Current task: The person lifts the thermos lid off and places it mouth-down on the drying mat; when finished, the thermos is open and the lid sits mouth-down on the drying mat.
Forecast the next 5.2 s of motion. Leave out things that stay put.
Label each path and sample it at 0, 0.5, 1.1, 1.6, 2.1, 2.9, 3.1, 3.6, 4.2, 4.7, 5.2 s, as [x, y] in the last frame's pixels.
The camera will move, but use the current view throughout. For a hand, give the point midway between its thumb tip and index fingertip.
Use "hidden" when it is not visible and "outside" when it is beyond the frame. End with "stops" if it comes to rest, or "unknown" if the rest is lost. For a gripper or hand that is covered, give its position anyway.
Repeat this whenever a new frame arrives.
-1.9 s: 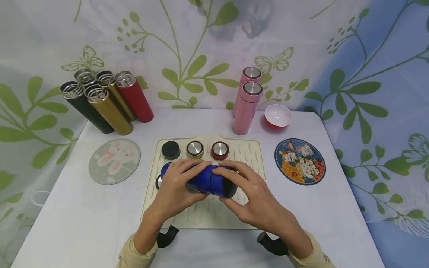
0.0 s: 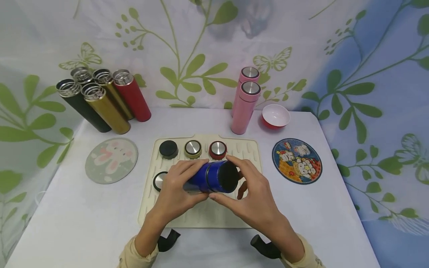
blue thermos body: [194, 177] [195, 178] [189, 172] [148, 141] [133, 119] [125, 110] stops
blue lid with black top: [223, 177] [224, 182] [229, 178] [229, 187] [217, 182] [215, 180] stops
left hand: [213, 180] [213, 181] [202, 173] [151, 139] [130, 112] [123, 103] [125, 103] [124, 103] [121, 106] [126, 111] [166, 111]
right hand: [222, 177] [220, 184] [227, 182] [224, 189] [217, 183] [216, 180] [215, 181] [215, 179] [214, 178] [214, 179] [224, 183]

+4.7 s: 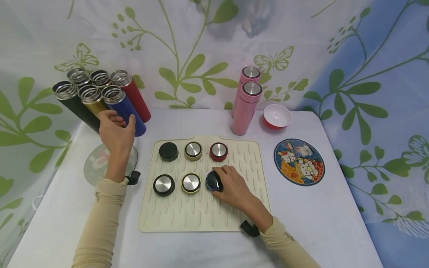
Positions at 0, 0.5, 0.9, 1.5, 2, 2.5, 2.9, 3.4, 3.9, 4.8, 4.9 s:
pink thermos body: [244, 115] [244, 115] [244, 115] [244, 115] [244, 115] [244, 116] [245, 120] [232, 132] [215, 158] [187, 187] [186, 188]
pink lid with steel top: [251, 92] [251, 92] [251, 92] [251, 92] [251, 92] [251, 93] [248, 99] [232, 95] [236, 148] [232, 187] [233, 189]
left hand: [125, 113] [165, 113] [199, 114] [232, 107] [245, 102] [249, 105] [250, 109] [238, 112] [230, 158] [220, 187] [219, 188]
right hand: [216, 181] [225, 186] [244, 201] [249, 215] [250, 214] [249, 213] [250, 212] [251, 209] [254, 197] [234, 187] [230, 186]

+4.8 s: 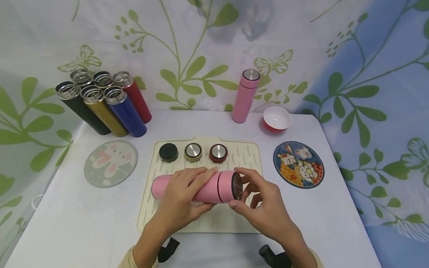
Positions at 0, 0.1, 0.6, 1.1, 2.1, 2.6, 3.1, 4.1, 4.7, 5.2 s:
pink thermos body: [186, 187] [186, 188] [179, 196] [179, 200] [179, 200] [178, 201] [180, 202] [179, 203] [182, 207] [184, 206]
pink lid with steel top: [231, 186] [232, 188] [224, 194] [220, 197] [222, 200] [221, 199] [224, 201] [222, 201] [219, 207] [221, 206]
left hand: [219, 188] [218, 188] [213, 195] [209, 199] [210, 202] [209, 201] [212, 203] [211, 203] [211, 208] [213, 208]
right hand: [233, 187] [228, 186] [218, 192] [215, 207] [216, 201] [215, 201] [215, 202] [219, 210] [220, 212] [221, 213]

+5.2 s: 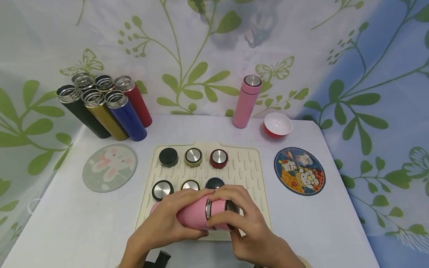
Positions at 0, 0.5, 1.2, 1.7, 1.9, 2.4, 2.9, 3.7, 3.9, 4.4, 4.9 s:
pink thermos body: [184, 213] [187, 214] [186, 213] [183, 209] [181, 210] [179, 201] [163, 190] [154, 172] [155, 168] [154, 148] [152, 119]
pink lid with steel top: [222, 214] [223, 216] [221, 213] [224, 206] [225, 209] [240, 191] [241, 171] [242, 160] stops
left hand: [213, 215] [214, 216] [212, 217] [211, 212] [211, 211] [192, 201] [174, 189] [164, 170] [165, 165] [156, 137] [153, 111]
right hand: [222, 221] [228, 226] [220, 224] [215, 206] [215, 210] [234, 192] [240, 171] [241, 159] [242, 158] [254, 168] [255, 201]

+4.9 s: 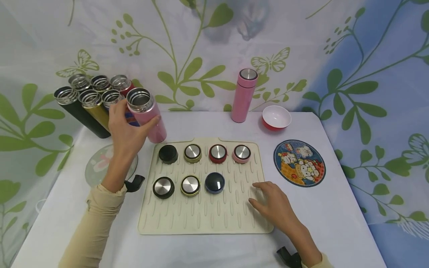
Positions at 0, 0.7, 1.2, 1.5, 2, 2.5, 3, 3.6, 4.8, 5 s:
pink thermos body: [148, 117] [150, 102] stops
left hand: [148, 108] [149, 93] [150, 94] [148, 95] [147, 94] [145, 94] [141, 91] [143, 99] [223, 99] [231, 98]
right hand: [255, 194] [250, 202] stops

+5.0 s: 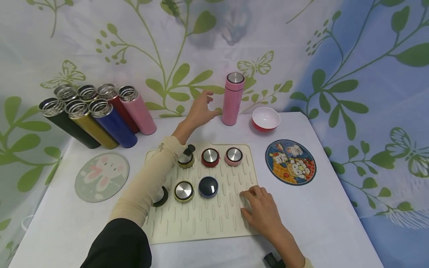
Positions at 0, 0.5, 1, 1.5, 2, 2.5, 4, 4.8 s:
pink thermos body: [231, 106] [232, 107] [231, 108] [228, 113] [213, 108] [200, 122] [183, 186] [180, 190]
pink lid with steel top: [235, 80] [235, 81] [233, 83] [229, 90] [210, 74] [211, 99] [228, 185] [221, 193]
left hand: [220, 101] [233, 95] [233, 95] [232, 100] [218, 91] [210, 115] [212, 186] [208, 191]
right hand: [243, 203] [243, 204] [243, 204] [244, 204] [244, 203] [244, 202] [224, 185] [217, 192]

